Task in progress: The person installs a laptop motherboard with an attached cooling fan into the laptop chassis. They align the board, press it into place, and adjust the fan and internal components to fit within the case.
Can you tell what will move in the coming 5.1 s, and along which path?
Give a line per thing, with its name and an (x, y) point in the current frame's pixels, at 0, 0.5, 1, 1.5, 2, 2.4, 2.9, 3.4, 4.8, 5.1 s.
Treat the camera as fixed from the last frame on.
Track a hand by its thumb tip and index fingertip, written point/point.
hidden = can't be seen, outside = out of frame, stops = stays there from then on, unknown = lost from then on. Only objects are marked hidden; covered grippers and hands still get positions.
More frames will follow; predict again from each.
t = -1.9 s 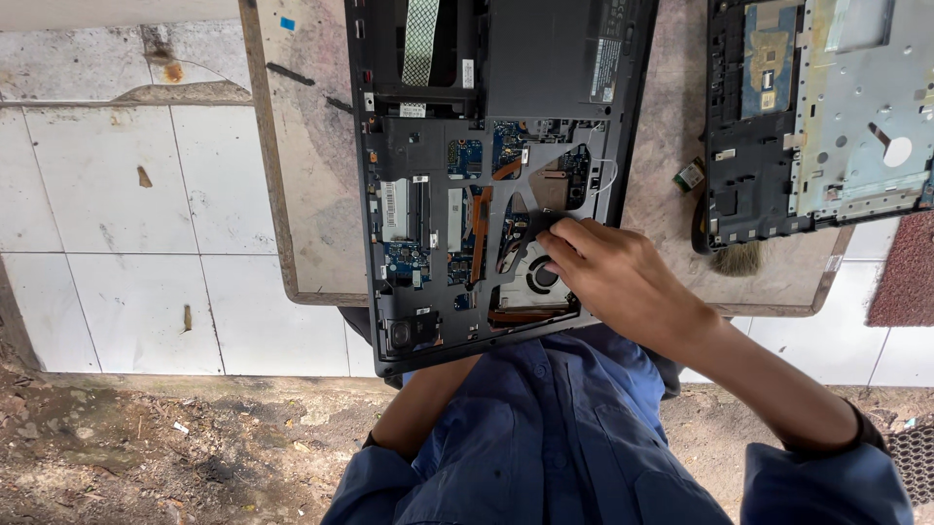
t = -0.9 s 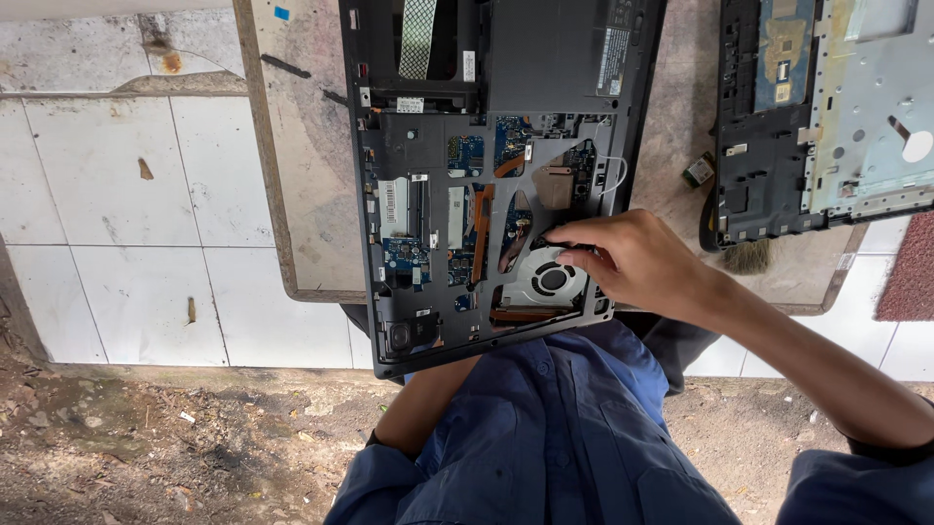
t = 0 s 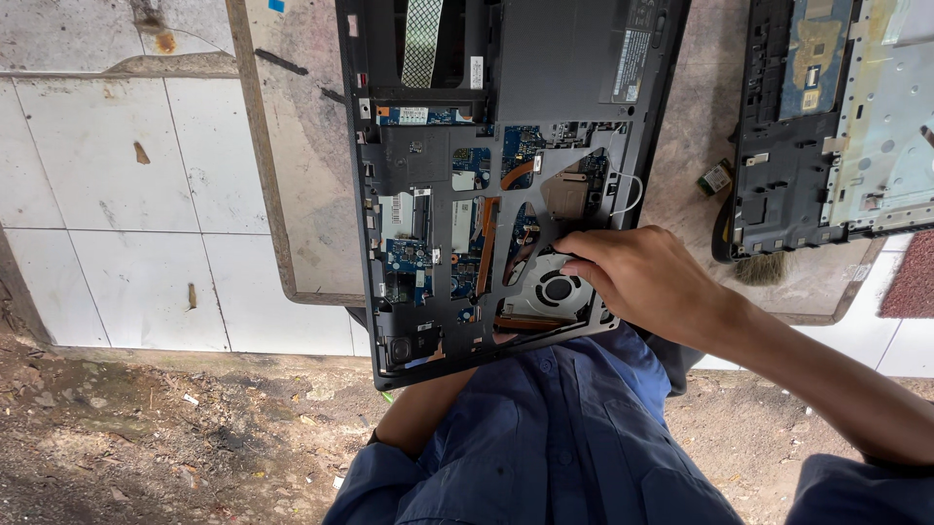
black laptop bottom chassis: (502, 149) (501, 148) (500, 153) (482, 158) (481, 152) (482, 149) (490, 156) (500, 159) (488, 156) (505, 159)
blue motherboard with copper heat pipe: (473, 227) (473, 227) (473, 233) (455, 238) (450, 231) (448, 226) (457, 237) (466, 235) (463, 232) (471, 231)
silver cooling fan: (556, 287) (553, 283) (555, 288) (541, 292) (533, 284) (550, 296) (543, 304) (541, 292) (545, 306) (541, 308)
left hand: (492, 321)/(514, 311) (491, 325)/(513, 314) (494, 325)/(517, 314) (488, 326)/(511, 315) (476, 337)/(499, 325) (501, 356)/(526, 341) (486, 364)/(523, 341) (453, 390)/(449, 386) (524, 366)/(490, 319) (493, 348)/(487, 313)
right hand: (569, 273)/(565, 271) (575, 255)/(570, 270) (610, 288)/(619, 257) (598, 315)/(630, 260) (580, 295)/(582, 262) (545, 337)/(544, 285) (540, 341)/(544, 288) (565, 318)/(567, 303) (552, 316)/(543, 303) (540, 315)/(538, 290)

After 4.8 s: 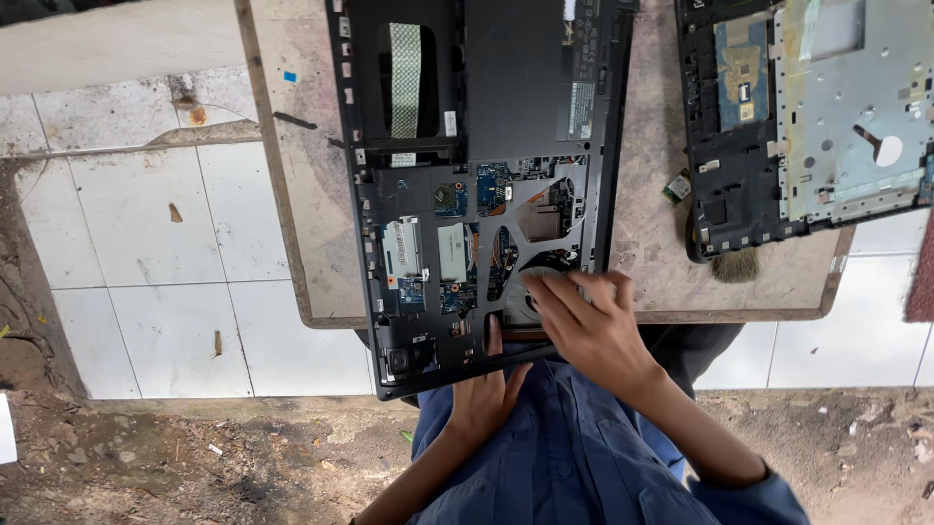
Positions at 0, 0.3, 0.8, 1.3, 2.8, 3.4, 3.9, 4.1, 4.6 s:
black laptop bottom chassis: (479, 175) (493, 175) (498, 178) (489, 178) (475, 176) stops
silver cooling fan: (537, 299) (534, 303) (527, 328) (545, 315) (547, 303) (552, 309) stops
left hand: (531, 372)/(495, 327) (499, 354)/(490, 319) (511, 349)/(498, 327) (478, 378)/(477, 361) (505, 306)/(533, 281) (513, 306)/(538, 278) (526, 295)/(550, 267) (536, 298)/(556, 269) (542, 303)/(559, 273)
right hand: (544, 309)/(535, 296) (534, 310)/(528, 285) (540, 323)/(535, 310) (559, 299)/(538, 295) (602, 310)/(617, 272) (543, 361)/(565, 266) (552, 352)/(553, 280) (572, 335)/(558, 283) (570, 327)/(560, 281)

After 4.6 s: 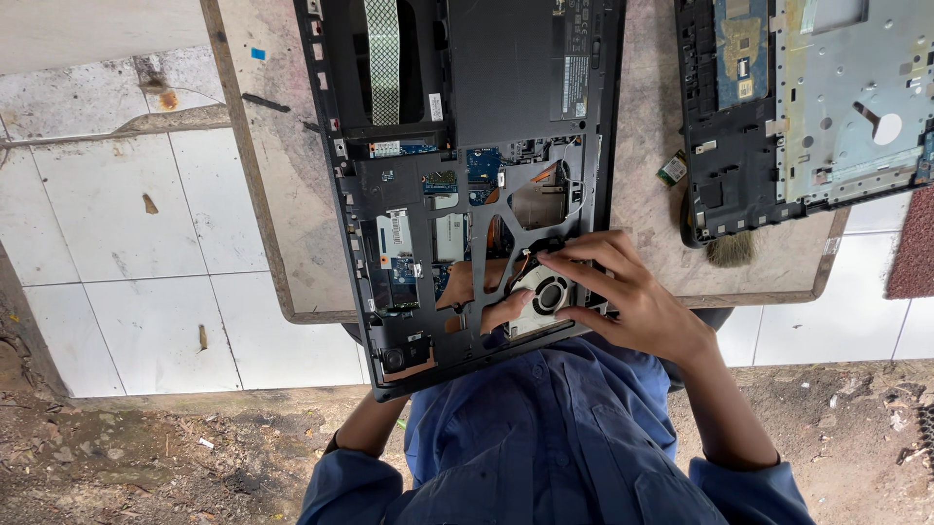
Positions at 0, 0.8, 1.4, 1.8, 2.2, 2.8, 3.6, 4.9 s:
left hand: (531, 294)/(548, 261) (530, 297)/(542, 262) (519, 318)/(528, 280) (508, 337)/(527, 295) (505, 348)/(524, 315) (511, 308)/(524, 280) (512, 332)/(522, 281) (495, 330)/(525, 286)
right hand: (560, 318)/(549, 271) (548, 319)/(532, 269) (545, 364)/(533, 274) (535, 356)/(533, 277) (538, 358)/(534, 287) (533, 352)/(538, 277) (547, 315)/(538, 266) (529, 356)/(511, 310)

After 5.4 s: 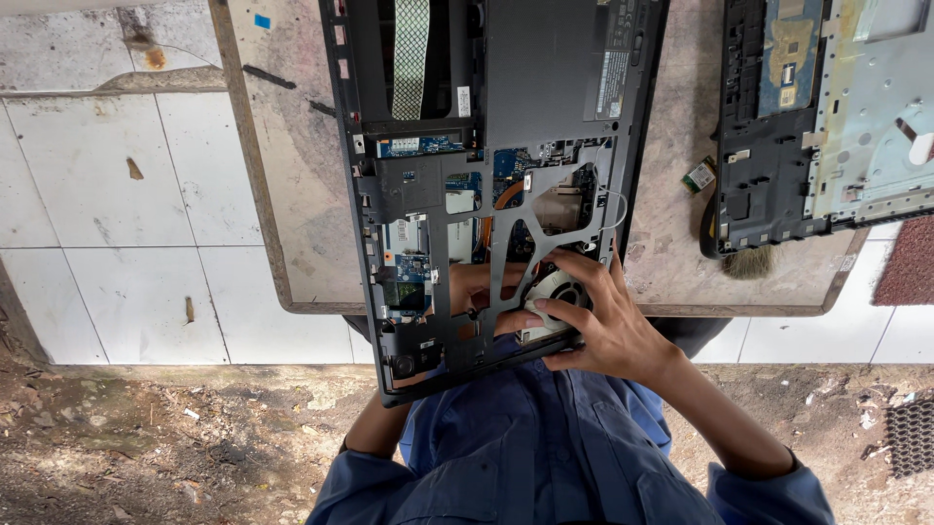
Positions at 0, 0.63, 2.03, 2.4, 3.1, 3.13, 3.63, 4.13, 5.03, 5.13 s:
black laptop bottom chassis: (489, 166) (490, 167) (493, 166) (492, 167) (496, 165) (495, 165) (500, 166) (503, 162) (509, 151) (512, 149)
blue motherboard with copper heat pipe: (470, 238) (471, 237) (468, 240) (469, 240) (472, 238) (472, 238) (475, 239) (477, 239) (492, 228) (496, 225)
left hand: (528, 322)/(541, 271) (494, 271)/(511, 240) (526, 334)/(551, 287) (529, 333)/(547, 318) (510, 316)/(504, 287) (515, 313)/(507, 284) (474, 307)/(450, 277) (413, 341)/(389, 319) (439, 319)/(416, 295) (424, 318)/(405, 298)
right hand: (537, 357)/(535, 311) (536, 361)/(536, 302) (537, 363)/(537, 288) (536, 363)/(536, 290) (533, 366)/(537, 291) (533, 366)/(537, 291) (530, 369)/(536, 290) (530, 371)/(539, 291) (528, 368)/(539, 285) (531, 364)/(539, 283)

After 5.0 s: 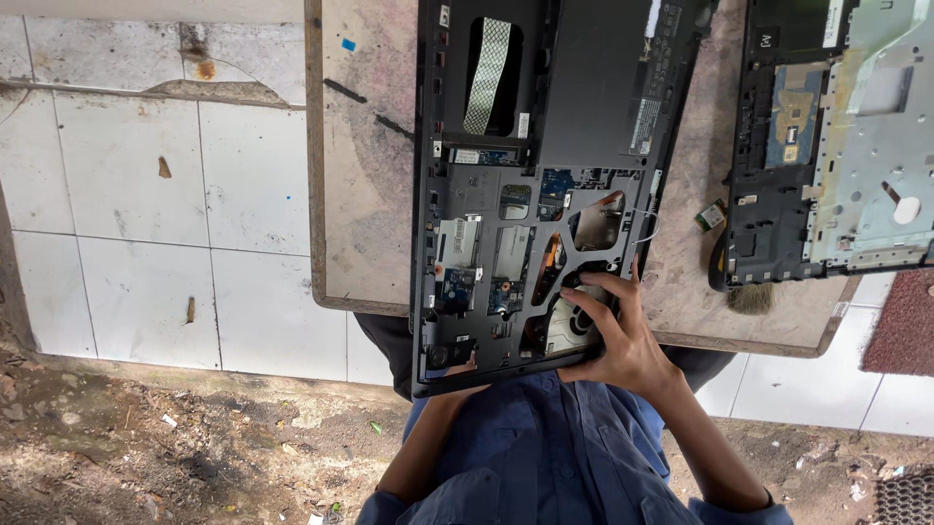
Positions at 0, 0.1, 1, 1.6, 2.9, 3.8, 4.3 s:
silver cooling fan: (576, 319) (578, 319) (580, 320) (586, 320) (597, 318) (598, 325) (601, 325)
left hand: (456, 332)/(437, 307) (439, 332)/(422, 310) (464, 334)/(459, 318) (526, 349)/(541, 335) (564, 358)/(568, 339) (568, 377)/(561, 349) (558, 356)/(552, 329)
right hand: (546, 379)/(566, 299) (548, 377)/(565, 298) (555, 382)/(569, 298) (569, 371)/(571, 305) (618, 328)/(586, 312) (586, 380)/(589, 309) (587, 382)/(585, 306)

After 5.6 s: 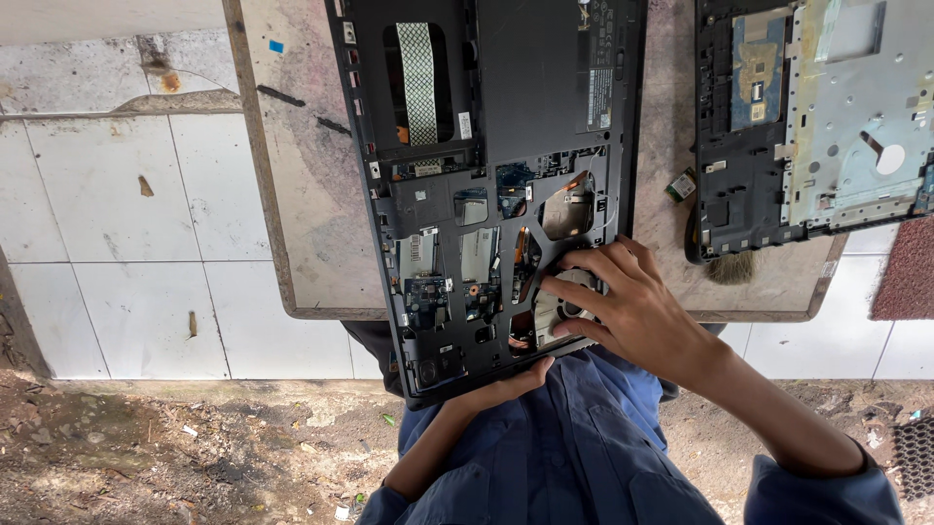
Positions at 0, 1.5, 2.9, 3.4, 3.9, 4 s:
blue motherboard with copper heat pipe: (485, 254) (493, 266) (496, 264) (488, 268) (472, 261) (464, 253)
silver cooling fan: (566, 303) (572, 305) (581, 297) (579, 302) (557, 301) (545, 299)
left hand: (486, 309)/(478, 286) (488, 324)/(480, 300) (493, 332)/(487, 312) (537, 358)/(536, 338) (528, 354)/(530, 339) (499, 338)/(505, 323)
right hand: (553, 337)/(546, 291) (561, 325)/(557, 286) (572, 313)/(572, 281) (599, 358)/(620, 302) (578, 351)/(606, 306) (561, 351)/(591, 307)

